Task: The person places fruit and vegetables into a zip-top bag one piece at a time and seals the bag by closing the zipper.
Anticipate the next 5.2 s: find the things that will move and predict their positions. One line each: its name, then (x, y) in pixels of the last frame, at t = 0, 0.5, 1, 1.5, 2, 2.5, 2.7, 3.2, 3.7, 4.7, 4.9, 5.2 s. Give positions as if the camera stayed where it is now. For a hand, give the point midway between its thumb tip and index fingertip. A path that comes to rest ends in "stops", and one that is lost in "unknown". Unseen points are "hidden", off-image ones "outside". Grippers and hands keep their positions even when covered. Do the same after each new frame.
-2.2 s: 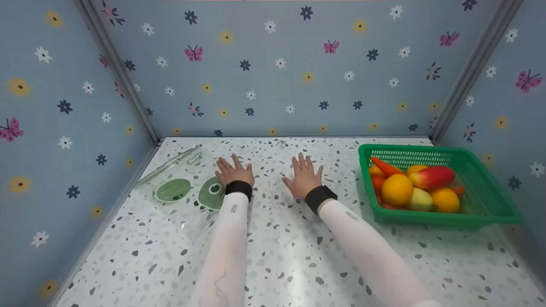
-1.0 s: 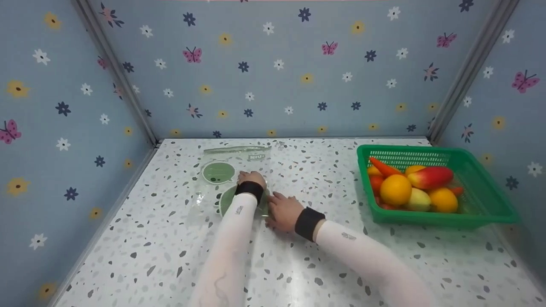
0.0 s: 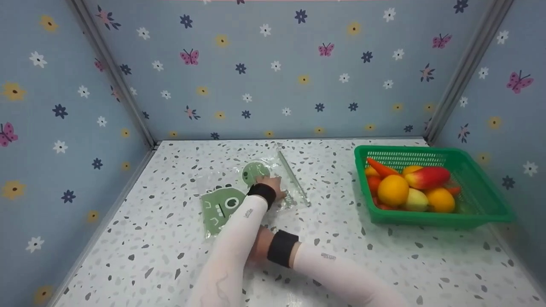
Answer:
green plastic basket: (429, 187) (429, 187) (429, 187) (429, 187) (429, 187) (429, 187) (429, 187) (429, 187) (429, 187) (394, 180) (380, 178) (368, 175)
left hand: (277, 182) (277, 182) (276, 185) (280, 172) (281, 177) (279, 170) (273, 167) (268, 165) (268, 164) (264, 163) (262, 162) (259, 160)
right hand: (239, 243) (287, 182) (294, 194) (288, 199) (288, 182) (296, 183) (299, 184) (298, 181) (348, 183) (324, 189) (313, 187) (301, 186)

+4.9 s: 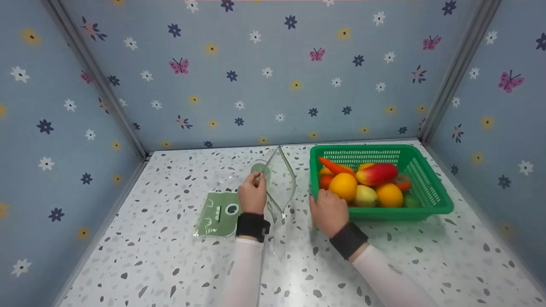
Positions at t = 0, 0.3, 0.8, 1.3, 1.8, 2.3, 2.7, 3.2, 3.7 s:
green plastic basket: (377, 182) (364, 180) (347, 179) stops
orange: (343, 187) (343, 187) (343, 187) (343, 187) (343, 187) (311, 186) (310, 184) (296, 172) (278, 178)
right hand: (309, 195) (297, 194) (283, 195) (285, 186) (298, 165) (294, 181) (295, 177) (280, 163) (265, 165)

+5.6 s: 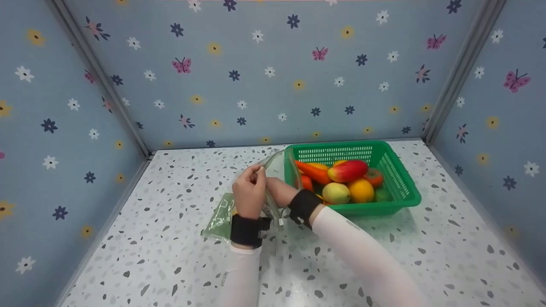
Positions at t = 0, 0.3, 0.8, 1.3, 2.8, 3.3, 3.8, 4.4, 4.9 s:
red and yellow mango: (348, 171) (348, 171) (348, 171) (344, 171) (330, 151) (291, 172) (277, 182) hidden hidden
right hand: (253, 189) (260, 180) (295, 149) (323, 162) (320, 142) (286, 159) (268, 180) unknown

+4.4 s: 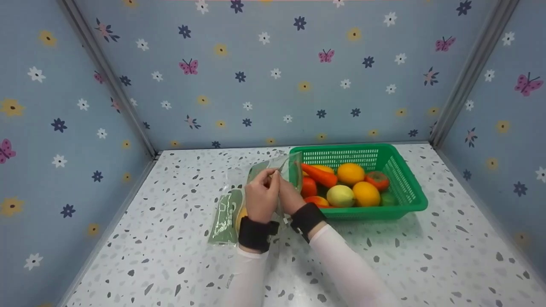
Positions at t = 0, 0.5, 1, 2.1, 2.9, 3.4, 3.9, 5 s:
orange carrot: (320, 175) (320, 175) (320, 175) (307, 167) (309, 166) (325, 155) (339, 153) (288, 177)

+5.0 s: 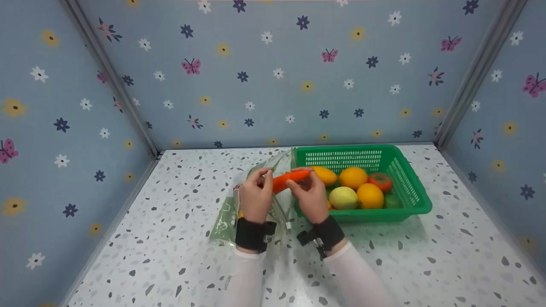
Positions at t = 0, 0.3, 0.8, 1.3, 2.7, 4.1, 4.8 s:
pale yellow-green round fruit: (343, 199) (343, 199) (343, 199) (343, 199) (343, 199) (340, 194) (323, 170)
right hand: (284, 171) (271, 179) (260, 199) (262, 194) (329, 148) (323, 191) (310, 159)

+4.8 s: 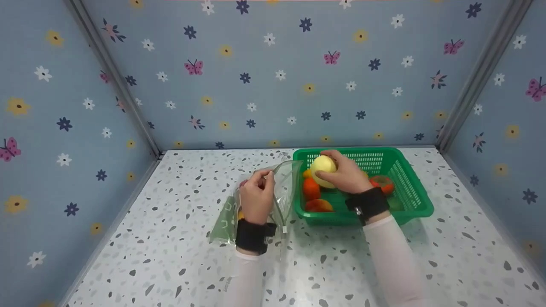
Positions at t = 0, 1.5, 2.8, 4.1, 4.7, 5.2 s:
pale yellow-green round fruit: (324, 171) (276, 187) hidden hidden hidden hidden
right hand: (312, 160) (268, 179) (251, 198) (282, 174) (307, 143) (310, 161)

